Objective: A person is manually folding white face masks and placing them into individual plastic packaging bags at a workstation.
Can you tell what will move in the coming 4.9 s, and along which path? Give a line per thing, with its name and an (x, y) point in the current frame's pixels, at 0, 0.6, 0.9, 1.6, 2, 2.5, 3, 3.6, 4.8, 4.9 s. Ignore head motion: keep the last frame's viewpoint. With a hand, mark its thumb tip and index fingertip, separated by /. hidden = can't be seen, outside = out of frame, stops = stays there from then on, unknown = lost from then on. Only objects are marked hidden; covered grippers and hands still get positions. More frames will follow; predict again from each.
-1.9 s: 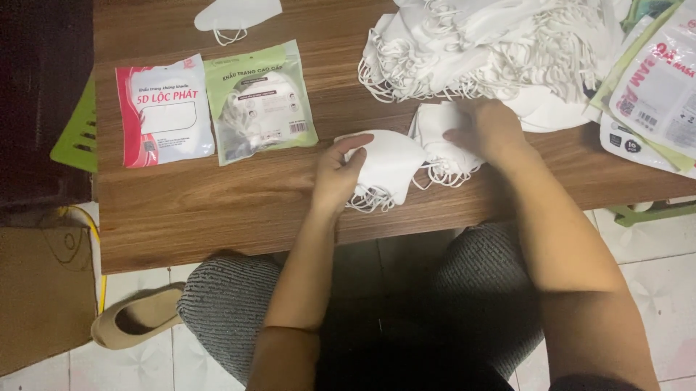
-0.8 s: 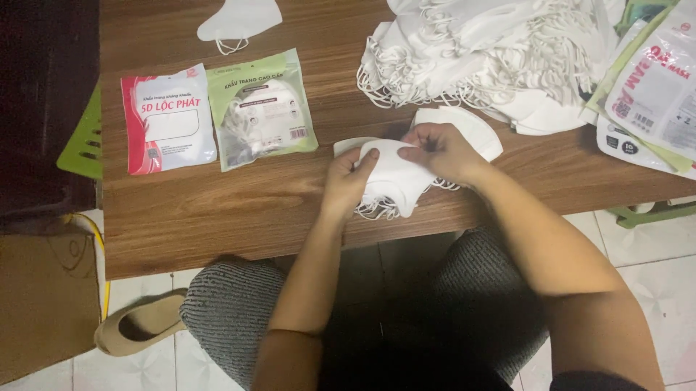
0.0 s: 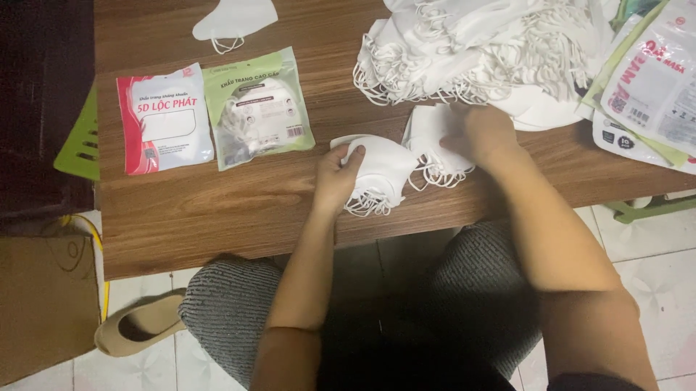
stack of white face masks: (381, 171) (374, 162) (371, 174) (380, 159) (379, 160) (376, 161) (372, 176) (377, 160) (368, 167) (366, 171)
white face mask: (437, 136) (440, 121) (402, 159) (382, 150) (380, 152) hidden hidden hidden hidden hidden
white face mask: hidden hidden hidden (440, 135) (440, 135) (444, 117) (397, 165) (378, 151) hidden hidden
white face mask: hidden hidden hidden hidden hidden hidden hidden (438, 133) (416, 157) (409, 163)
left hand: (361, 150)/(363, 151) (344, 138)/(353, 137) (356, 141)/(370, 144) (342, 137)/(352, 135) (344, 139)/(354, 137) (343, 139)/(354, 139) (357, 143)/(371, 146) (341, 141)/(350, 139) (349, 139)/(366, 136) (351, 138)/(366, 137)
right hand: (449, 143)/(454, 110) (456, 104)/(460, 98) (416, 141)/(416, 134) (445, 132)/(451, 105) (446, 141)/(448, 107) (466, 95)/(467, 88) (404, 147)/(405, 145) (444, 136)/(448, 104) (417, 136)/(416, 134) (412, 142)/(413, 139)

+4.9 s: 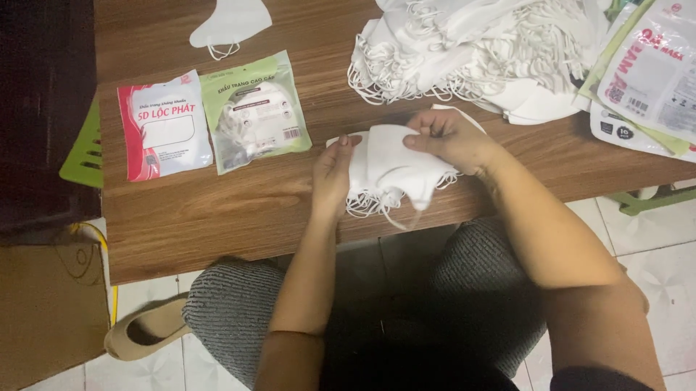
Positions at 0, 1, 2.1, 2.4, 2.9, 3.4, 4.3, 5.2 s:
stack of white face masks: (362, 172) (381, 174) (369, 163) (362, 165) (382, 170) (379, 166) (379, 165) (367, 175)
white face mask: (405, 163) (385, 166) hidden hidden hidden hidden hidden hidden
white face mask: hidden (439, 142) (419, 197) (411, 182) (386, 163) (379, 157) hidden hidden
white face mask: hidden hidden hidden hidden (450, 149) (450, 149) (445, 128) (391, 173)
left hand: (346, 140)/(362, 139) (357, 150)/(355, 148) (365, 152)/(371, 147) (372, 156)/(381, 151) (361, 151)/(361, 143) (339, 146)/(344, 141) (339, 145)/(343, 140) (360, 148)/(365, 143)
right hand: (406, 142)/(408, 138) (448, 141)/(448, 111) (409, 170)/(410, 165) (403, 162)/(404, 157) (425, 124)/(425, 120) (448, 135)/(461, 114) (464, 113)/(464, 101) (393, 150)/(393, 143)

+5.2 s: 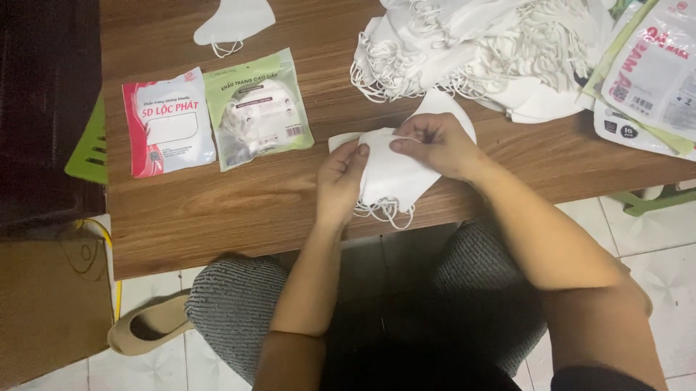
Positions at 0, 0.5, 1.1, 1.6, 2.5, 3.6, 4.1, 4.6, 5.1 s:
stack of white face masks: (370, 174) (371, 174) (374, 169) (379, 173) (380, 168) (383, 165) (376, 170) (380, 174) (371, 172)
white face mask: (394, 172) (399, 175) (393, 165) (395, 169) (384, 159) hidden hidden hidden hidden
white face mask: (444, 111) (444, 111) (444, 111) (444, 111) (441, 134) (431, 107) (388, 175) (391, 180) (354, 155)
left hand: (363, 147)/(368, 141) (357, 149)/(363, 144) (347, 144)/(353, 140) (369, 150)/(368, 139) (351, 150)/(351, 137) (352, 148)/(352, 135) (365, 147)/(372, 139) (375, 153)/(377, 149) (325, 142)/(328, 137)
right hand: (396, 149)/(396, 142) (406, 147)/(390, 143) (415, 153)/(419, 157) (407, 155)/(419, 163) (441, 137)/(456, 114) (454, 98)/(449, 89) (407, 159)/(395, 144) (397, 157)/(395, 135) (397, 140)/(393, 133)

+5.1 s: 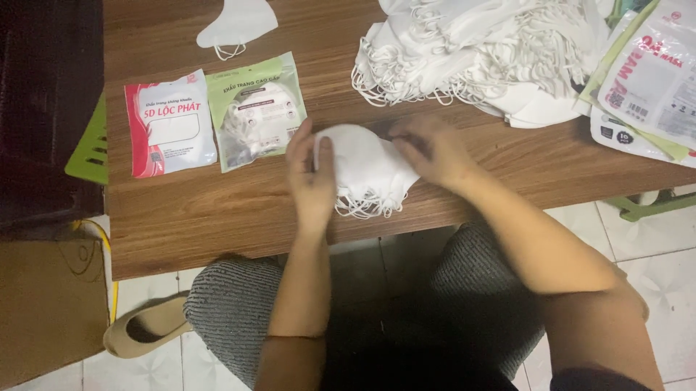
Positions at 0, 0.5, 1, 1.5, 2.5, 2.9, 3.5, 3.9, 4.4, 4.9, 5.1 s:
stack of white face masks: (372, 168) (378, 162) (413, 138) (423, 147) stops
white face mask: (353, 154) (315, 140) (352, 155) (358, 158) (359, 159) (357, 159) (347, 158) (349, 161) (365, 172) (368, 161) (369, 162)
white face mask: hidden hidden hidden (431, 128) (437, 132) (435, 134) (412, 156) (385, 169) (386, 173) (371, 160) (372, 161)
left hand: (325, 142)/(327, 136) (279, 140)/(284, 132) (322, 143)/(327, 135) (331, 143)/(336, 136) (333, 144)/(338, 137) (329, 144)/(335, 137) (328, 143)/(332, 137) (340, 148)/(346, 139) (357, 151)/(358, 145) (344, 149)/(344, 142) (348, 149)/(349, 141)
right hand: (395, 140)/(392, 133) (385, 186)/(371, 171) (441, 137)/(426, 127) (424, 135)/(437, 108) (429, 141)/(439, 116) (438, 132)/(441, 120) (424, 137)/(422, 130) (394, 150)/(395, 146) (386, 152)/(387, 151) (435, 126)/(443, 99) (435, 138)/(444, 105)

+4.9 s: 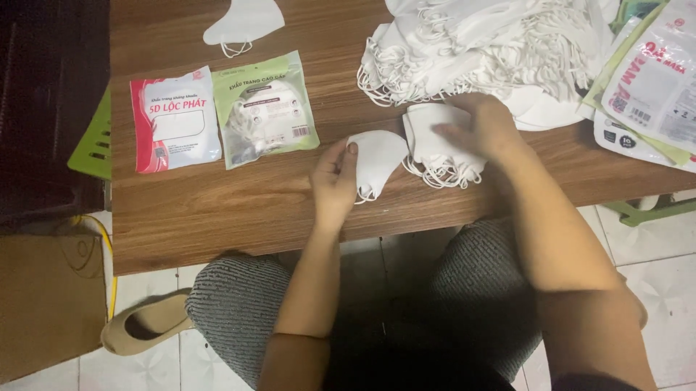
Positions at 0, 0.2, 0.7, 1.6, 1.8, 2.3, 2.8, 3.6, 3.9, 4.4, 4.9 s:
white face mask: (376, 161) (377, 161) (368, 157) (362, 163) (362, 163) (367, 164) (360, 163) (378, 161) (371, 159) (339, 152) (332, 151)
white face mask: (440, 135) (440, 135) (437, 131) (396, 163) (394, 164) (389, 164) (388, 160) (383, 209) (374, 258) hidden hidden
left hand: (352, 148)/(352, 141) (356, 148)/(357, 140) (347, 145)/(348, 139) (348, 145)/(355, 139) (347, 146)/(354, 140) (343, 146)/(347, 140) (337, 143)/(342, 138) (364, 152)/(369, 148) (342, 146)/(345, 140) (303, 146)/(307, 137) (292, 149)/(295, 140)
right hand: (441, 128)/(449, 102) (441, 140)/(449, 108) (453, 114)/(450, 104) (404, 140)/(403, 135) (402, 142)/(401, 137) (400, 153)/(397, 138) (420, 150)/(415, 116) (401, 164)/(388, 129) (368, 205)/(374, 189) (352, 264)/(362, 260) (347, 292)/(346, 291)

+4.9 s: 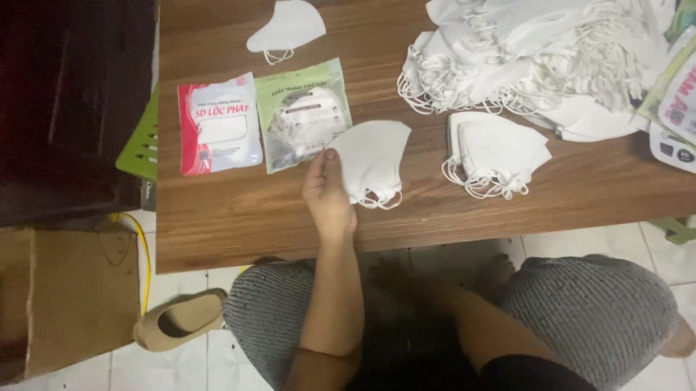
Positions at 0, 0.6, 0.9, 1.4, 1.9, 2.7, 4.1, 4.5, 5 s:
white face mask: (370, 157) (370, 163) (358, 154) (378, 136) (395, 124) (406, 139) (412, 154) (416, 162) (404, 157)
white face mask: hidden hidden (400, 251) (431, 139) (449, 124) (432, 168) (416, 148) (420, 157) hidden
white face mask: hidden hidden hidden hidden hidden hidden (485, 157) (482, 161) (456, 157)
left hand: (331, 154)/(333, 145) (331, 158)/(333, 148) (324, 155)/(323, 145) (356, 125)/(356, 122) (378, 111)/(381, 104) (386, 127)/(396, 126) (384, 137)/(385, 130) (392, 151)/(400, 144) (397, 143)/(398, 139)
right hand: (370, 296)/(369, 295) (373, 292)/(376, 294) (420, 253)/(405, 235) (446, 149)/(445, 140) (468, 120)/(462, 105) (446, 159)/(445, 159) (482, 161)/(491, 136) (488, 154)/(491, 142) (465, 135)/(469, 127)

